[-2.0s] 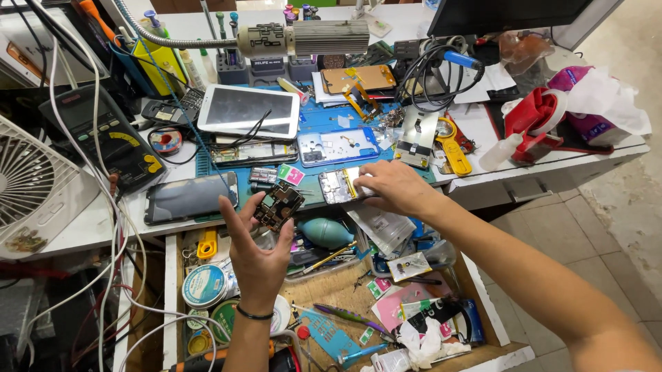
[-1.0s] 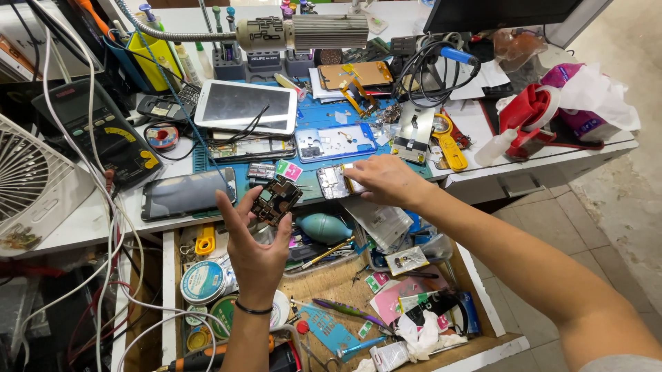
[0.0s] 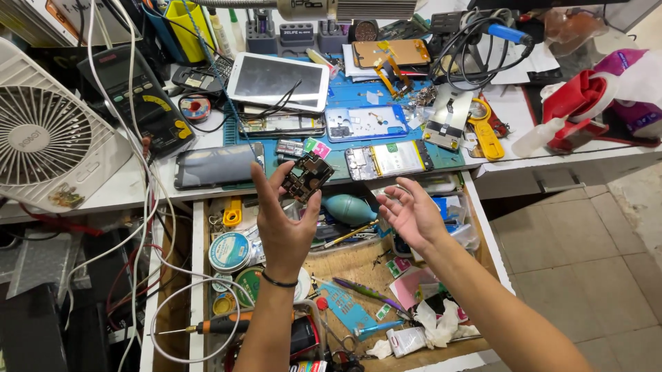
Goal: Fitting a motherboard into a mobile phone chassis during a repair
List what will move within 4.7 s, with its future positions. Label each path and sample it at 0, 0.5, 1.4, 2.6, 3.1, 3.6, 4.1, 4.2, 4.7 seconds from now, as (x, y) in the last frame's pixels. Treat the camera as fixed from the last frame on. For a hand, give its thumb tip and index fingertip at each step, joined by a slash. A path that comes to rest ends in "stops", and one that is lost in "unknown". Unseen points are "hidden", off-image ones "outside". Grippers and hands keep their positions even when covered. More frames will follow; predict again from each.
small dark phone motherboard: (307, 177) (304, 177) (304, 176) (295, 170) (282, 174) (347, 190) (363, 196) (361, 195) (275, 173)
open phone chassis with battery: (388, 159) (388, 159) (375, 213) (343, 241) (363, 237) (372, 236) stops
left hand: (318, 193)/(250, 165) (316, 193)/(249, 164) (312, 193)/(249, 170) (292, 187)/(269, 162) (279, 188)/(275, 169) (356, 211)/(296, 161) (363, 215)/(325, 170) (362, 212)/(322, 167) (266, 189)/(268, 161)
right hand: (400, 180)/(396, 184) (398, 164)/(399, 179) (381, 230)/(369, 222) (391, 205)/(320, 240) (375, 196)/(328, 242) (387, 202)/(342, 230) (374, 210)/(351, 221) (375, 211)/(352, 224) (375, 210)/(342, 231)

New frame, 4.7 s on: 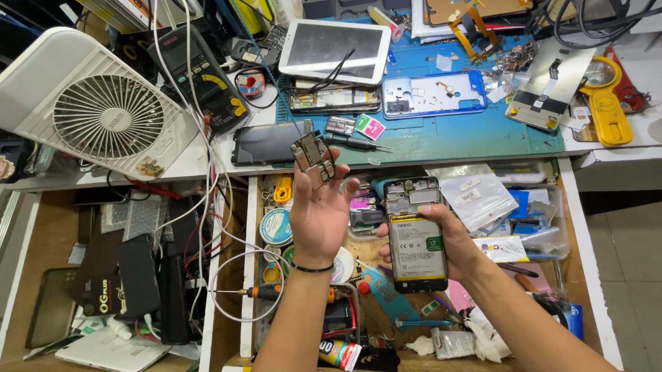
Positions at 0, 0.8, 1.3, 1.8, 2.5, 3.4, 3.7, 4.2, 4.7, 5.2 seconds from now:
small dark phone motherboard: (313, 158) (358, 171) (403, 185) (406, 188) (407, 193) (415, 198) stops
left hand: (300, 176)/(309, 143) (366, 197)/(345, 146) (402, 202)/(384, 162) (404, 205)/(378, 156) (404, 209)/(377, 156) (417, 215)/(382, 159) (418, 215)/(380, 157) (414, 214)/(372, 153) stops
right hand: (424, 204)/(385, 222) (442, 186)/(387, 215) (454, 191)/(388, 212) (451, 191)/(388, 208) (452, 192)/(390, 216) (447, 189)/(396, 224) (447, 188)/(395, 215) (442, 191)/(393, 215) (442, 192)/(390, 211) (441, 199)/(390, 211)

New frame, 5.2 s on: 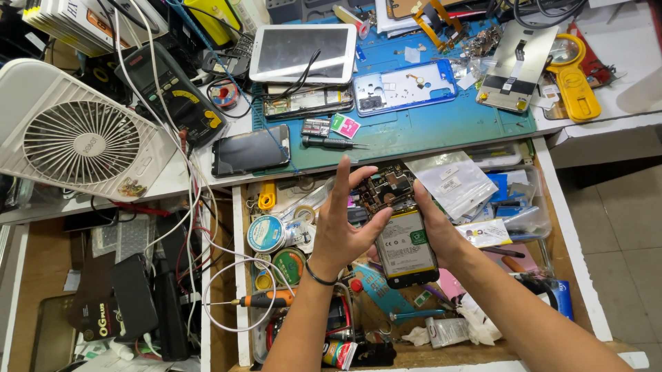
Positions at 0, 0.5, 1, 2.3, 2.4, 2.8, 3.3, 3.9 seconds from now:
small dark phone motherboard: (386, 190) (388, 194) (385, 196) (380, 203) (379, 203) (375, 204) (376, 210) (376, 209)
open phone chassis with battery: (401, 229) (399, 230) (397, 234) (395, 238) (394, 239) (393, 243) stops
left hand: (388, 210)/(342, 158) (356, 197)/(323, 155) (353, 192)/(314, 148) (361, 196)/(302, 146) (360, 196)/(298, 146) (357, 194)/(287, 150) (364, 197)/(303, 147) (364, 198)/(305, 148)
right hand: (416, 192)/(369, 209) (419, 181)/(365, 215) (415, 185)/(359, 216) (409, 192)/(358, 227) (410, 192)/(357, 226) (410, 189)/(350, 224) (405, 195)/(350, 228) (405, 193)/(354, 233)

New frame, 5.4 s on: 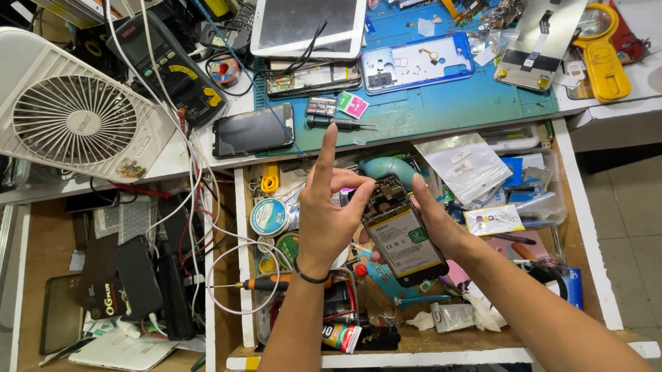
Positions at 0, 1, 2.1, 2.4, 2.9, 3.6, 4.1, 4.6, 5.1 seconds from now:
small dark phone motherboard: (385, 196) (389, 193) (394, 191) (393, 191) (393, 193) (398, 187) stops
open phone chassis with battery: (401, 231) (404, 228) (405, 226) (404, 227) (403, 229) (406, 223) stops
left hand: (370, 184)/(331, 130) (374, 184)/(348, 135) (379, 182)/(365, 146) (377, 182)/(365, 146) (378, 183)/(367, 147) (374, 185)/(380, 146) (368, 191)/(379, 142) (359, 182)/(363, 159) (371, 186)/(369, 167)
right hand: (412, 176)/(356, 214) (416, 178)/(361, 203) (406, 191)/(363, 212) (406, 191)/(362, 210) (415, 189)/(369, 202) (399, 196)/(368, 213) (410, 178)/(379, 196) (426, 172)/(376, 192) (427, 178)/(374, 194)

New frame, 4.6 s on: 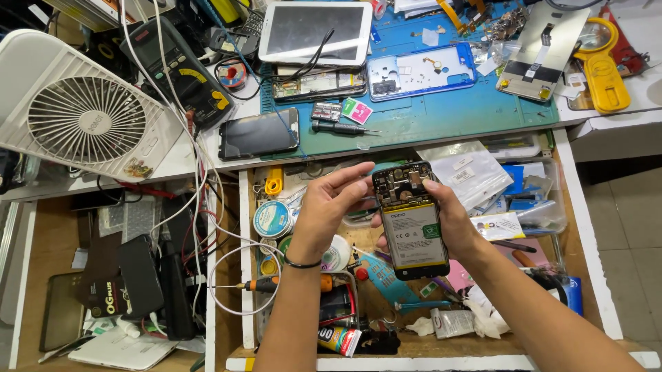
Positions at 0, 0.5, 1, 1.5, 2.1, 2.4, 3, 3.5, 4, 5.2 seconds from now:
left hand: (364, 186)/(368, 163) (375, 191)/(373, 172) (375, 192)/(374, 176) (373, 191)/(375, 174) (375, 190)/(376, 175) (375, 191)/(376, 175) (372, 193)/(374, 178) stops

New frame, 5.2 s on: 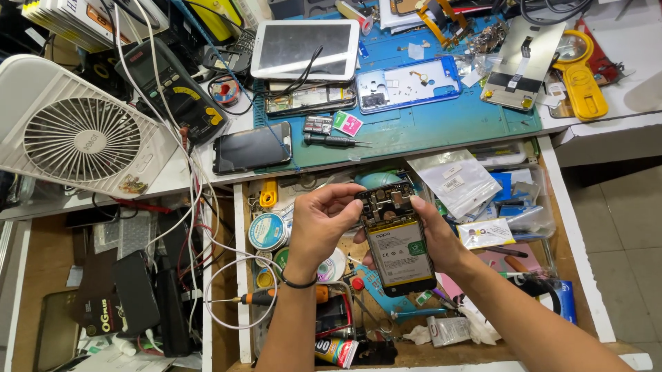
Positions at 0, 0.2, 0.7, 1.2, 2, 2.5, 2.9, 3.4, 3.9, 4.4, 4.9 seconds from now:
left hand: (360, 205)/(361, 189) (361, 205)/(362, 190) (360, 199)/(362, 184) (357, 202)/(362, 184) (384, 210)/(383, 184) (383, 212)/(385, 182) (356, 204)/(365, 185) (360, 210)/(366, 191) (358, 204)/(364, 180) (369, 211)/(375, 180) (370, 211)/(375, 183)
right hand: (417, 197)/(362, 204) (419, 193)/(362, 212) (420, 190)/(363, 215) (419, 189)/(366, 218) (418, 202)/(376, 208) (422, 198)/(374, 211) (416, 190)/(363, 220) (413, 193)/(367, 231) (414, 188)/(361, 219) (425, 182)/(370, 218) (426, 187)/(370, 215)

